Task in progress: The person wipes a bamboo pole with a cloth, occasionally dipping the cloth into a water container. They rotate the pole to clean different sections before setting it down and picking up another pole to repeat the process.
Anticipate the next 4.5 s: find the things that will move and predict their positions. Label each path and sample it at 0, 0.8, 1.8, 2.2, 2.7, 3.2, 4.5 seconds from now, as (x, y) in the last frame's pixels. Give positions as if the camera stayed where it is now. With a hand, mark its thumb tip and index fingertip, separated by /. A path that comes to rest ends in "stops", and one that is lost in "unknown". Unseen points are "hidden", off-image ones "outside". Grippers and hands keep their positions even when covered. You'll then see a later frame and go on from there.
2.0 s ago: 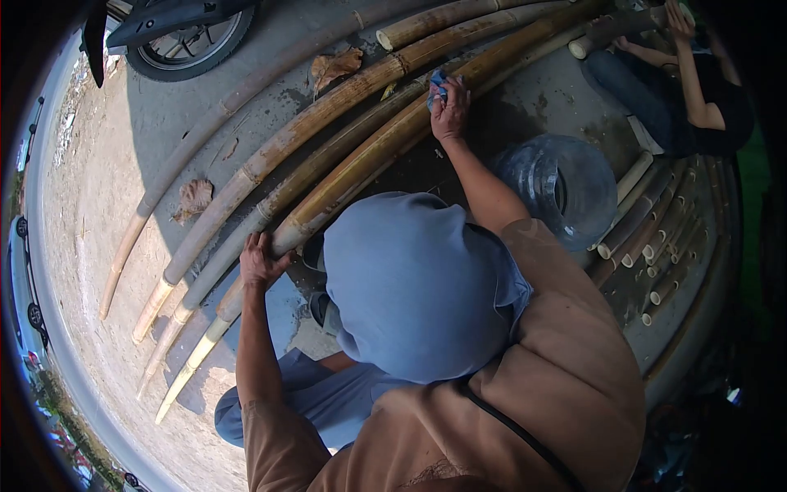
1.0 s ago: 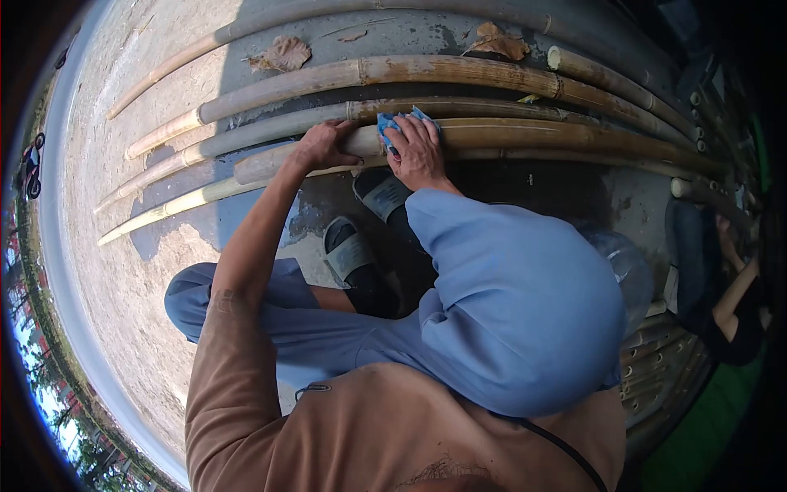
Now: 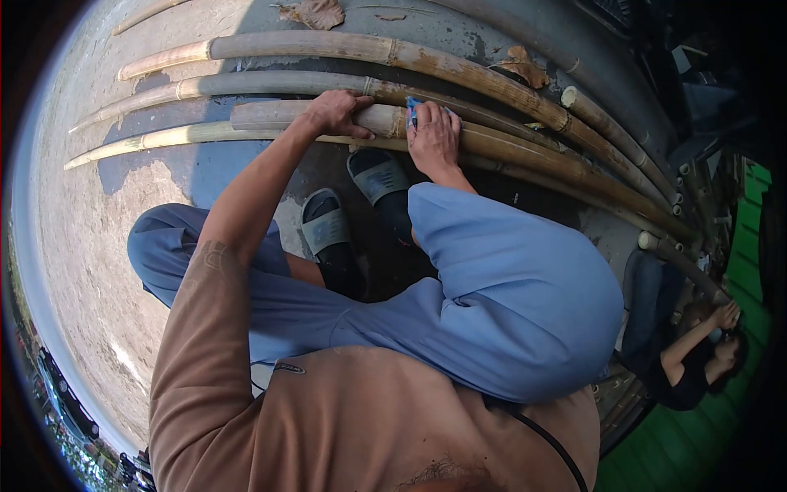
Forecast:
thick golden-brown bamboo pole: (480, 141) (506, 149) (531, 151) (523, 143) (544, 149) (542, 149) (525, 145)
blue scrubbing cloth: (417, 113) (461, 120) (576, 160) (565, 151) (530, 135) (451, 119) (469, 123)
right hand: (411, 124)/(418, 109) (447, 131)/(459, 117) (564, 158)/(575, 155) (554, 153)/(565, 149) (520, 142)/(529, 135) (431, 136)/(443, 120) (456, 139)/(467, 121)

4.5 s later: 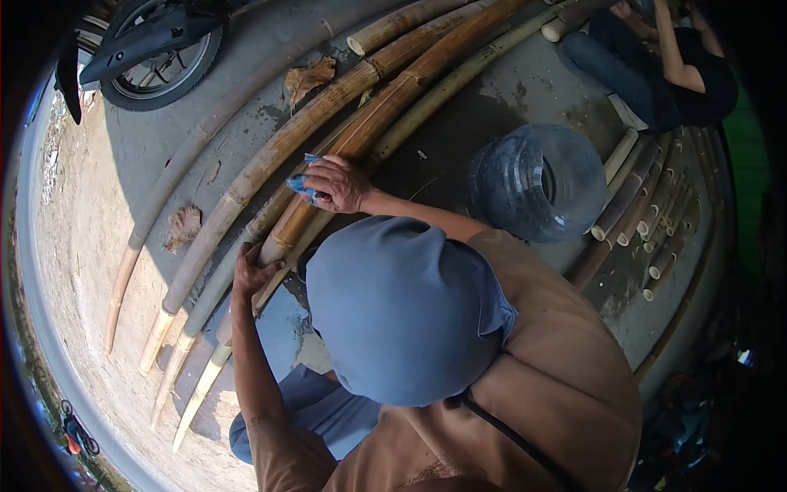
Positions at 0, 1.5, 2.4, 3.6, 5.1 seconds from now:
thick golden-brown bamboo pole: (366, 125) (368, 141) (390, 111) (349, 139) (375, 118)
blue scrubbing cloth: (306, 182) (276, 230) hidden (568, 133) (338, 134)
left hand: (281, 265)/(262, 244) (284, 270)/(270, 250) (231, 319)/(218, 315) (259, 235)/(261, 253) (251, 243)/(260, 246)
right hand: (315, 201)/(304, 184) (287, 247)/(275, 236) (521, 198)/(516, 192) (572, 136)/(562, 121) (338, 140)/(334, 123)

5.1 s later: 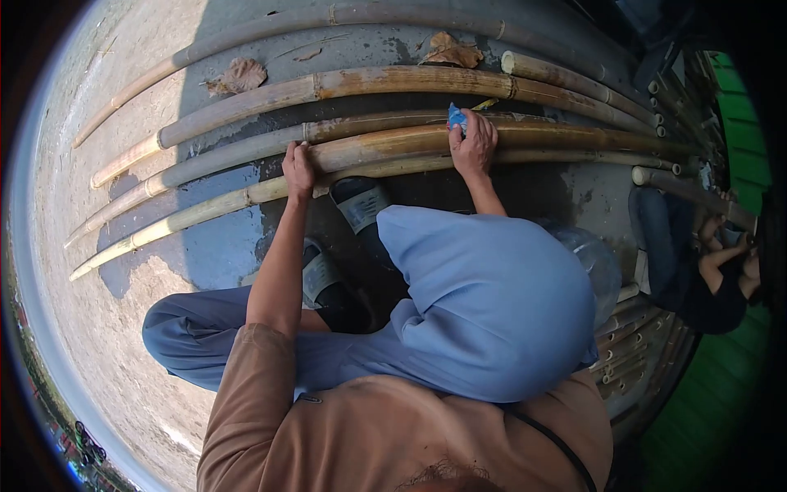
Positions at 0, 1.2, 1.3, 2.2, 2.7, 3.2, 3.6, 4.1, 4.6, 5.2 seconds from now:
thick golden-brown bamboo pole: (492, 133) (445, 135) (440, 134) (464, 137) (478, 133) (487, 132) (463, 129) (476, 137) (494, 130) (489, 127)
blue scrubbing cloth: (459, 119) (390, 142) (383, 136) (321, 160) (439, 121) (479, 123) (479, 121) (479, 120) (479, 118) (472, 119)
left hand: (301, 142)/(305, 151) (280, 151)/(296, 146) (284, 151)/(299, 147) (287, 152)/(300, 150) (314, 132)/(320, 142) (313, 139)/(318, 143) (288, 142)/(309, 139) (297, 147)/(312, 145) (324, 135)/(326, 141) (323, 130)/(336, 150)
right hand: (454, 124)/(463, 108) (385, 136)/(391, 126) (377, 134)/(386, 126) (314, 143)/(320, 140) (432, 111)/(442, 113) (478, 112)/(483, 112) (300, 144)/(305, 135) (308, 152)/(311, 141) (473, 114)/(479, 112) (475, 114)/(478, 108)

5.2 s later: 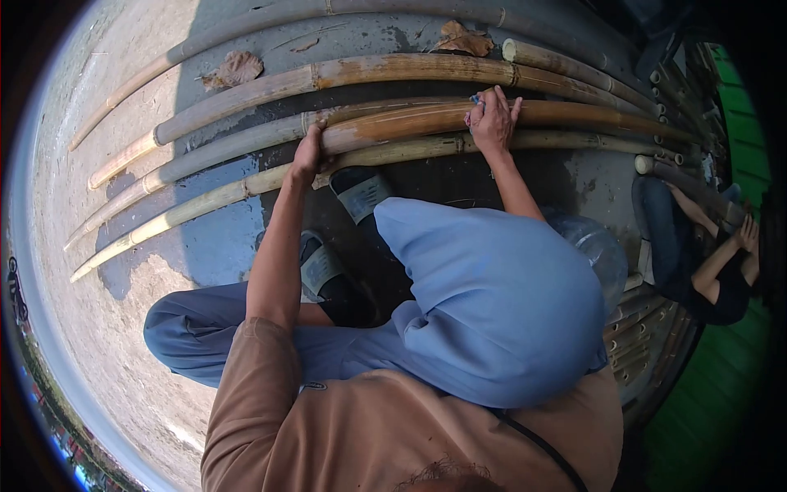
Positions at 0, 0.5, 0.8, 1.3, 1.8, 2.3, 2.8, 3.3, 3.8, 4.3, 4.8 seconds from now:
thick golden-brown bamboo pole: (492, 114) (476, 112) (480, 112) (480, 114) (486, 109) (487, 109) (483, 110) (486, 111) stops
blue scrubbing cloth: (475, 106) (403, 123) (357, 138) (409, 115) (458, 98) (470, 89) (403, 105) hidden hidden hidden (474, 102)
left hand: (322, 120)/(335, 140) (305, 129)/(321, 137) (309, 130)/(325, 136) (310, 131)/(325, 141) (322, 126)/(332, 133) (324, 123)/(325, 121) (309, 124)/(323, 128) (312, 127)/(331, 135) (305, 127)/(328, 124) (311, 131)/(326, 129) (312, 117)/(325, 114)
right hand: (478, 101)/(480, 96) (338, 120)/(344, 111) (338, 126)/(343, 103) (360, 109)/(364, 91) (458, 89)/(465, 83) (469, 82)/(476, 77) (400, 108)/(403, 101) (356, 125)/(357, 117) (340, 117)/(343, 109) (320, 130)/(322, 118) (478, 95)/(477, 92)

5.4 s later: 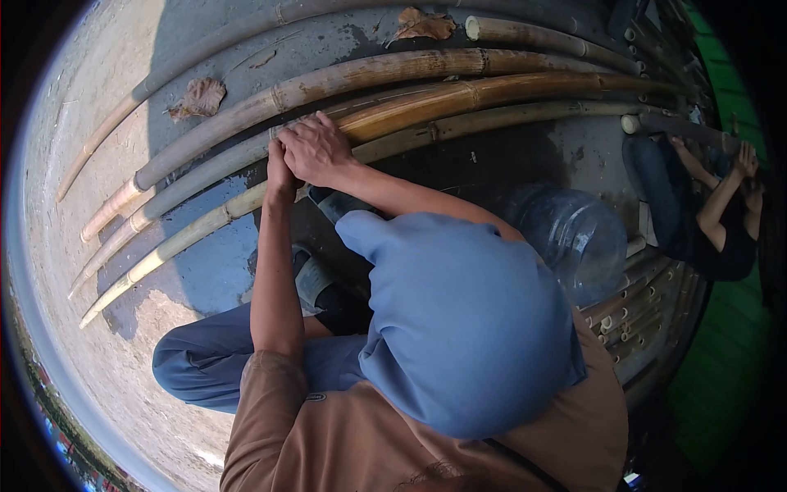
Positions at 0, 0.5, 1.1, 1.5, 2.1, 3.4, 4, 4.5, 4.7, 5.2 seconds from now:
thick golden-brown bamboo pole: (465, 95) (466, 94) (498, 90) (458, 87) (446, 92) (425, 106) (420, 107) (454, 95) (454, 93) (472, 95)
blue scrubbing cloth: hidden hidden (491, 89) (414, 99) (415, 99) (602, 261) hidden hidden hidden (644, 171)
left hand: (281, 129)/(308, 138) (288, 130)/(309, 141) (289, 131)/(306, 149) (232, 150)/(245, 164) (194, 175)/(200, 170) (176, 210)/(177, 240) (246, 159)/(240, 180) (322, 132)/(294, 136) (314, 135)/(283, 124) (324, 129)/(304, 119)
right hand: (289, 149)/(287, 137) (379, 90)/(384, 93) (499, 68)/(496, 72) (422, 75)/(422, 76) (362, 95)/(366, 96) (596, 253)/(600, 250) (520, 229)/(517, 220) (537, 224)/(535, 212) (556, 240)/(553, 224) (651, 191)/(664, 158)

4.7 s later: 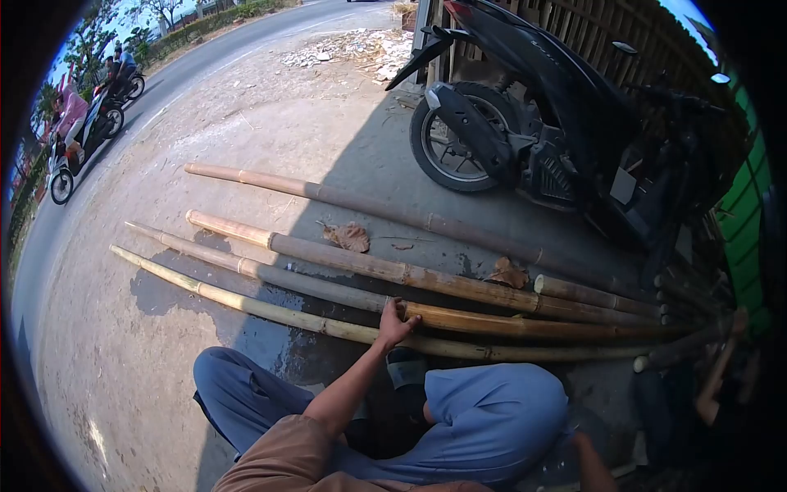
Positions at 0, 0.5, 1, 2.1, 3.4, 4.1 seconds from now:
blue scrubbing cloth: hidden (622, 373) (478, 315) hidden hidden (416, 315)
left hand: (419, 317)/(401, 298) (427, 316)/(416, 303) (399, 306)/(410, 312) (402, 305)/(411, 313) (393, 302)/(403, 306) (389, 305)/(397, 305)
right hand: (551, 447)/(552, 437) (625, 384)/(637, 361) (471, 313)/(479, 309) (512, 316)/(513, 315) (488, 313)/(490, 314) (414, 314)/(420, 311)

